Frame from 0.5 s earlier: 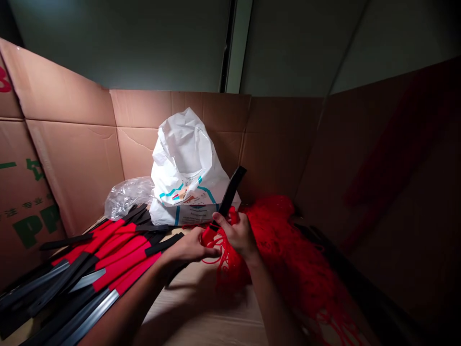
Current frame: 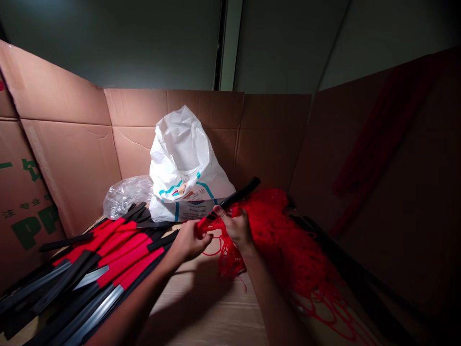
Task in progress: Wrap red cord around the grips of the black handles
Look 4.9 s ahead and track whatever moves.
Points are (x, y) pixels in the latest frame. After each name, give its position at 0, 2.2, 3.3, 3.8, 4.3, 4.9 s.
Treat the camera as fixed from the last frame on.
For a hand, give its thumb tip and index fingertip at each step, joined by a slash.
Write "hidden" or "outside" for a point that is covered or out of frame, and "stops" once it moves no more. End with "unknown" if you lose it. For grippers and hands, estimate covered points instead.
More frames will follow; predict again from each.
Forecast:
black handle with red-wrapped grip: (205, 223) (202, 227) (207, 187) (208, 223) stops
left hand: (213, 235)/(207, 237) (203, 243)/(192, 245) (211, 185)/(200, 215) (215, 241)/(201, 243) (217, 241)/(203, 243) (223, 239)/(212, 248)
right hand: (214, 207)/(217, 216) (215, 212)/(212, 211) (218, 170)/(211, 185) (221, 201)/(213, 205) (220, 200)/(214, 203) (222, 201)/(218, 201)

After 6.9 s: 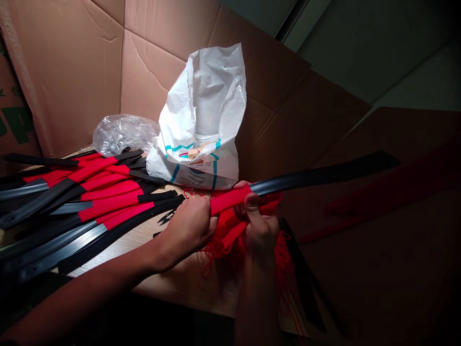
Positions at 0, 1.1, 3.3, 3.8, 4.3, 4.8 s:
black handle with red-wrapped grip: (228, 200) (306, 219) (352, 242) (373, 283) (364, 300) outside
tangled pile of red cord: (234, 240) (251, 229) (254, 239) (249, 243) (242, 241) (249, 241)
left hand: (209, 215)/(212, 220) (236, 250)/(244, 216) (249, 274)/(250, 264) (190, 275)/(220, 266) (247, 298)/(242, 293) (243, 271)/(239, 262)
right hand: (247, 190)/(241, 188) (331, 191)/(305, 197) (343, 225)/(360, 231) (365, 259)/(366, 264) (369, 271)/(376, 278) (438, 332)/outside

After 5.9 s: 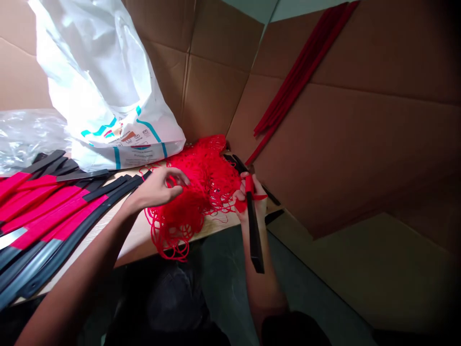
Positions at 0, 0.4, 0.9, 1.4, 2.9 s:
black handle with red-wrapped grip: (249, 187) (236, 190) (274, 186) (274, 189) (359, 205)
left hand: (176, 186)/(180, 189) (184, 228)/(178, 222) (172, 207)/(180, 198) (173, 189)/(176, 185) (190, 213)/(188, 205)
right hand: (252, 171)/(245, 175) (242, 172)/(235, 177) (269, 168)/(267, 171) (276, 171)/(274, 176) (386, 170)/(355, 181)

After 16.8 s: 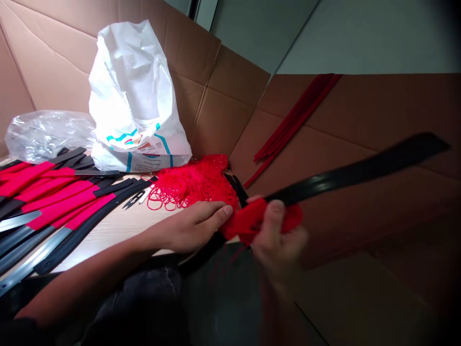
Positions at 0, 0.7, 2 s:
black handle with red-wrapped grip: (241, 219) (174, 186) (165, 178)
left hand: (235, 206)/(230, 229) (173, 185)/(160, 211) (164, 171)/(155, 196)
right hand: (260, 197)/(246, 201) (181, 173)/(178, 181) (169, 163)/(171, 169)

